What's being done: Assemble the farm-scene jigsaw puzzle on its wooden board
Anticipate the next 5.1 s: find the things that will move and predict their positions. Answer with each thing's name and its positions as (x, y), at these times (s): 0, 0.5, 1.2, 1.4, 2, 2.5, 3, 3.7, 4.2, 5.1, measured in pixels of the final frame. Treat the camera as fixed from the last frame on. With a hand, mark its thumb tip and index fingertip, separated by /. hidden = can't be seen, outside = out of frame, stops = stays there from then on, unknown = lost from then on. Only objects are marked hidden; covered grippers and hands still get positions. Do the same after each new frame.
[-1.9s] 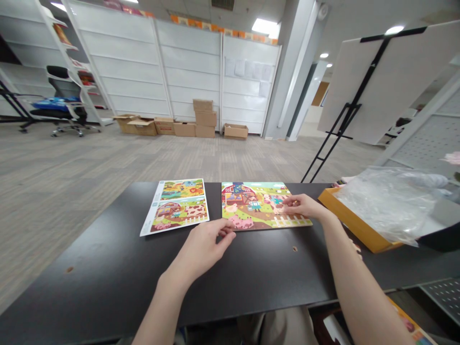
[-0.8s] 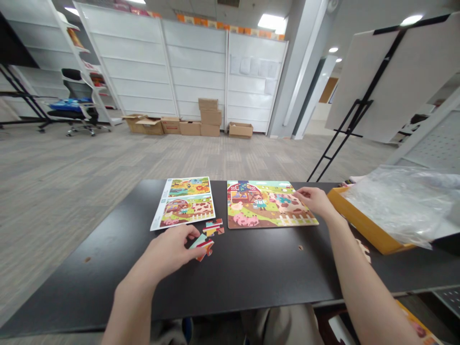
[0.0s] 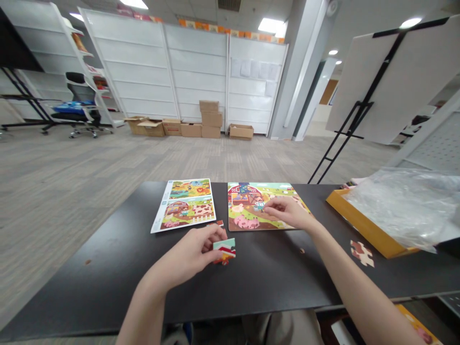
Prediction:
barn roof puzzle piece: (224, 250) (241, 239) (250, 183) (245, 183) (244, 188) stops
barn window puzzle piece: (219, 223) hidden hidden hidden hidden hidden hidden hidden (214, 232) (230, 234)
left hand: (228, 254)/(227, 246) (235, 237)/(237, 230) (233, 239)/(233, 229) (232, 240)/(232, 229) (232, 239)/(232, 227) (227, 239)/(227, 230) (226, 240)/(225, 232) (218, 233)/(219, 229) (214, 238)/(209, 233) (229, 234)/(229, 223)
right hand: (265, 210)/(265, 214) (245, 234)/(243, 230) (250, 179)/(252, 179) (247, 179)/(248, 179) (246, 183)/(247, 184) (244, 189)/(244, 184) (243, 191)/(242, 184) (244, 188)/(243, 186) (246, 179)/(245, 178) (239, 233)/(234, 228)

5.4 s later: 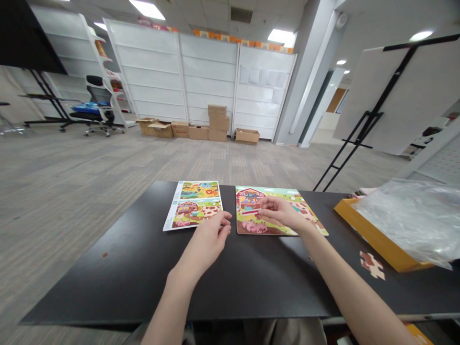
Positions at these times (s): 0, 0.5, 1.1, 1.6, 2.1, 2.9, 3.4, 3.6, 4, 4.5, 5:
barn window puzzle piece: (249, 209) (252, 197) (251, 200) stops
cow-spotted puzzle piece: (372, 265) (372, 265) (372, 265) (372, 265) (372, 265) (374, 267) (357, 255) (351, 253) (356, 263) (355, 264) (325, 214)
left hand: (227, 226)/(233, 220) (233, 237)/(235, 232) (231, 238)/(232, 232) (231, 239)/(232, 233) (232, 239)/(232, 234) (242, 235)/(243, 232) (246, 238)/(248, 234) (247, 238)/(248, 236) (249, 240)/(248, 241) stops
right hand: (258, 213)/(260, 209) (257, 194)/(261, 191) (257, 196)/(258, 193) (257, 199)/(254, 197) (251, 197)/(247, 196) (364, 251)/(362, 255) (357, 261)/(351, 256) (356, 260)/(351, 254) (354, 260)/(352, 248) (364, 277)/(362, 268) (335, 215)/(336, 214)

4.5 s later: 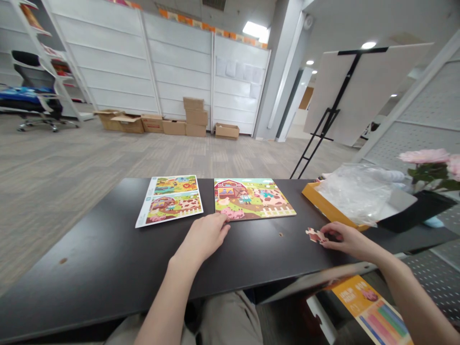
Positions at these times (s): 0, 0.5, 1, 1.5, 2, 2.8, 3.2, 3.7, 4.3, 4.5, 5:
cow-spotted puzzle piece: (316, 235) (291, 195) (267, 194) stops
right hand: (322, 243)/(321, 237) (298, 195)/(300, 196) (268, 187)/(270, 187) (268, 189)/(270, 189) (268, 191)/(269, 191) (268, 194)/(269, 192) (268, 194)/(269, 192) (266, 194)/(261, 193) (279, 189)/(272, 187) (277, 190)/(272, 189) (276, 191)/(272, 192)

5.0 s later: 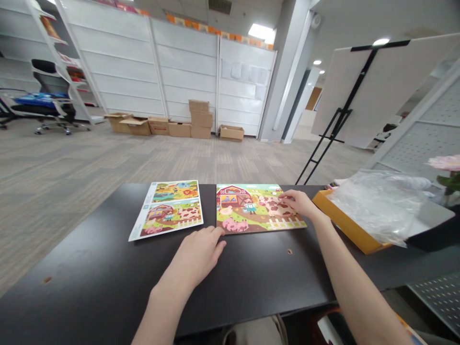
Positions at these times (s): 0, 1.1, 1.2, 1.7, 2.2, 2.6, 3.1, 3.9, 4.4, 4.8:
right hand: (283, 199)/(279, 199) (278, 204)/(274, 201) (278, 204)/(273, 201) (277, 204)/(274, 199) (277, 199)/(279, 199) (284, 210)/(279, 200) (281, 197)/(282, 194) (277, 201)/(277, 198) stops

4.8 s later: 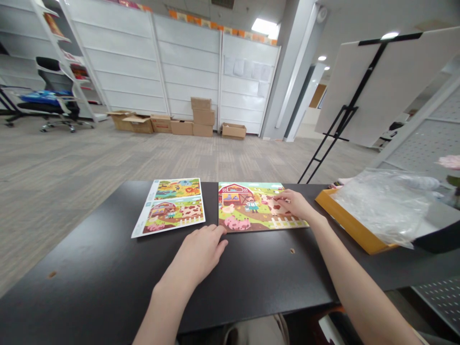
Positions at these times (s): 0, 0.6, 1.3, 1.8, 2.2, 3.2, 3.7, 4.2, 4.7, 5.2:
clear plastic bag: (382, 202) (382, 202) (382, 202) (382, 202) (382, 202) (386, 199) (388, 197) (391, 189) (217, 182) (154, 235)
left hand: (223, 241)/(225, 237) (226, 234)/(221, 226) (218, 239)/(215, 229) (220, 236)/(219, 230) (226, 233)/(225, 228) (225, 236)/(223, 231) (227, 235)/(224, 232) (222, 235)/(219, 231) (203, 214)/(207, 211) (106, 236)/(103, 228)
right hand: (279, 201)/(274, 201) (288, 199)/(292, 200) (287, 200)/(292, 206) (289, 199)/(294, 205) (294, 202)/(297, 205) unknown

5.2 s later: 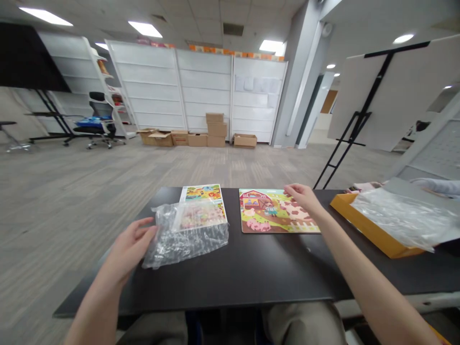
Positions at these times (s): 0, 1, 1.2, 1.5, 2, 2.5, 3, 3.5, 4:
left hand: (158, 227)/(154, 222) (251, 230)/(247, 231) (251, 228)/(248, 229) (252, 227)/(250, 227) (248, 225)/(249, 225) (251, 233)/(251, 234) (247, 241)/(253, 241) (256, 242)/(255, 231) (260, 242)/(256, 229)
right hand: (284, 187)/(284, 193) (302, 203)/(305, 204) (302, 203)/(305, 204) (300, 202)/(302, 202) (263, 234)/(259, 222) (269, 233)/(263, 232) (269, 245)/(261, 234) (266, 243)/(257, 229) (266, 244)/(258, 231)

